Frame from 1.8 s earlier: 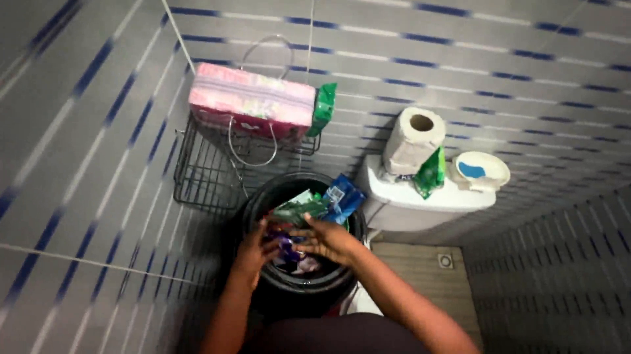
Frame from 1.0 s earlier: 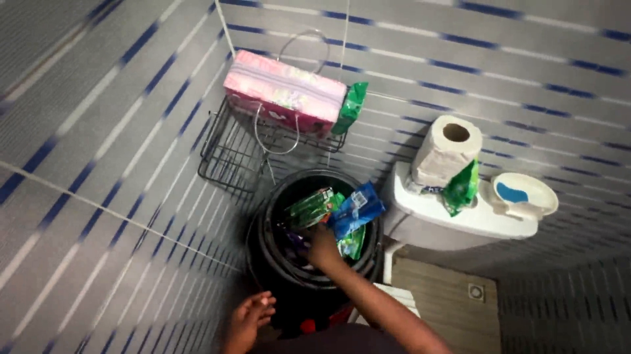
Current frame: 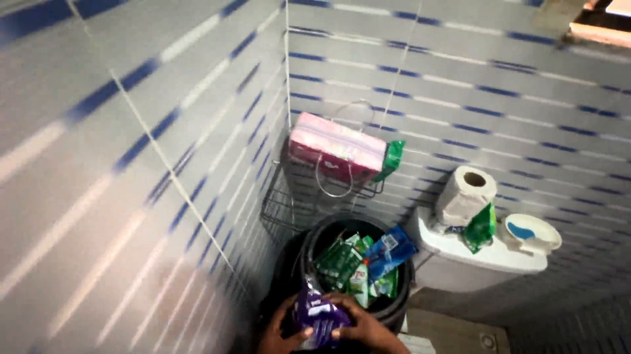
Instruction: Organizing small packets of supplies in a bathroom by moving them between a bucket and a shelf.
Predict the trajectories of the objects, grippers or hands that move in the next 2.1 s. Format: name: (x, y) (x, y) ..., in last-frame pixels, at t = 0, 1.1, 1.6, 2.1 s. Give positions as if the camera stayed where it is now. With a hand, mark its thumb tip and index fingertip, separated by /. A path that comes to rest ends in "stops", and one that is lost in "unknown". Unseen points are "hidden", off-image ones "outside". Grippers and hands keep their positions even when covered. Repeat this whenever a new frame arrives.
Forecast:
purple packet: (319, 315) hidden hidden (314, 249)
right hand: (333, 333)/(326, 298) (390, 171)/(377, 176) (388, 182)/(374, 178) (386, 182)/(378, 180)

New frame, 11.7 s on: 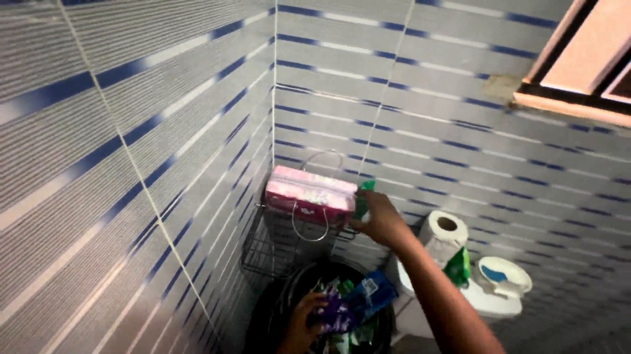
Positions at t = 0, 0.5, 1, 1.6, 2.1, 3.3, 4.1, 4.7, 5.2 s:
pink zippered bag with handles: (311, 196) (306, 193) (314, 182) (379, 277) (346, 286) (342, 284) (342, 284) (337, 286) (334, 290)
bright green pouch: (365, 198) (359, 206) (359, 206) (359, 206) (359, 206) (335, 302) (343, 343) stops
right hand: (346, 228)/(353, 196) (330, 212)/(331, 174) (340, 198)/(343, 164) (399, 309)/(414, 266) (359, 297)/(365, 283) (341, 306)/(348, 287) (350, 345)/(350, 329) (339, 332)/(371, 277) (332, 317)/(338, 286)

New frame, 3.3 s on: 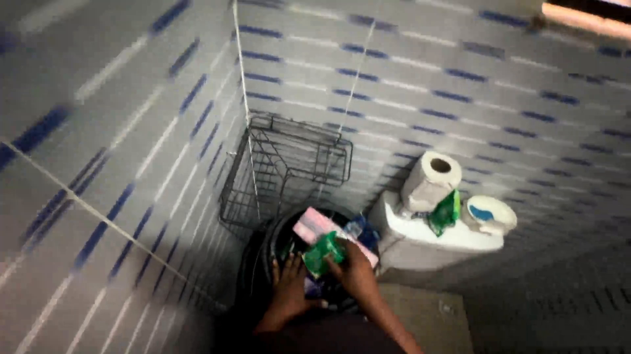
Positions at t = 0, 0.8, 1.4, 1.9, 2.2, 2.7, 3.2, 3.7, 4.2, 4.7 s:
pink zippered bag with handles: (332, 236) (332, 236) (325, 241) (322, 244) (337, 238) (314, 145) (281, 143) (290, 142) stops
bright green pouch: (323, 255) (332, 292) (330, 294) (330, 294) (330, 294) (330, 294) (330, 294) (330, 294) (329, 291) (353, 263)
left hand: (327, 305)/(306, 260) (323, 305)/(304, 259) (323, 309)/(299, 254) (321, 309)/(300, 257) (320, 309)/(299, 258) (322, 309)/(306, 265) (303, 272)/(306, 264) (321, 306)/(304, 262) stops
right hand: (330, 261)/(337, 241) (339, 296)/(339, 281) (328, 283)/(361, 229) (320, 269)/(327, 239) (347, 267)/(353, 236) (333, 168)/(332, 133) (293, 156)/(285, 123) (323, 186)/(316, 143) (339, 304)/(329, 276) (364, 265)/(363, 249)

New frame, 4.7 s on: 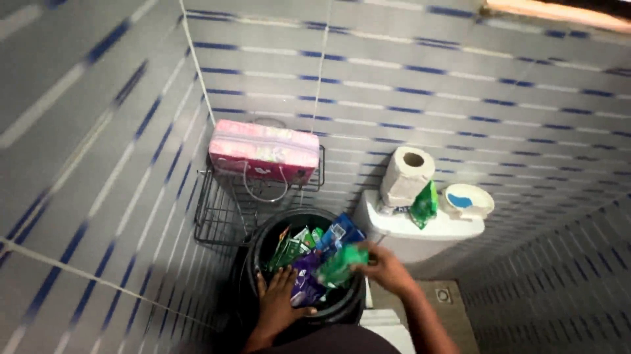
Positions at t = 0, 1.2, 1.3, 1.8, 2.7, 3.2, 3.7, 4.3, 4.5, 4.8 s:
bright green pouch: (342, 265) (326, 152) (326, 153) (326, 151) (326, 145) (331, 149) stops
left hand: (317, 312)/(295, 271) (318, 309)/(298, 269) (318, 309)/(297, 269) (318, 311)/(297, 270) (317, 312)/(296, 270) (319, 311)/(296, 269) (315, 304)/(311, 285) (303, 291)/(295, 271) (301, 289)/(300, 265) (301, 293)/(305, 272)
right hand: (353, 265)/(350, 249) (320, 173)/(333, 144) (321, 173)/(332, 151) (321, 169)/(331, 139) (322, 170)/(340, 138) (326, 293)/(325, 278) (339, 290)/(335, 279) (348, 245)/(355, 229) (346, 247)/(349, 234) (350, 244)/(361, 219)

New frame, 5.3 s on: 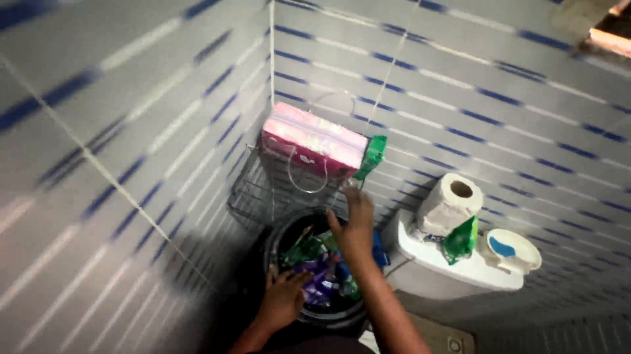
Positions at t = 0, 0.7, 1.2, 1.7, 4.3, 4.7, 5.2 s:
dark green sachet strip: (304, 251) (304, 251) (299, 249) (305, 248) (358, 171) (367, 173) (372, 174)
left hand: (303, 295)/(313, 274) (295, 300)/(302, 277) (300, 294)/(310, 276) (306, 292)/(312, 272) (307, 286)/(308, 271) (266, 244)/(230, 222) (268, 217)/(235, 203)
right hand: (327, 211)/(342, 189) (296, 199)/(296, 170) (305, 230)/(298, 225) (325, 232)/(321, 232) (356, 136)/(339, 117) (310, 161)/(318, 109) (316, 155)/(319, 109)

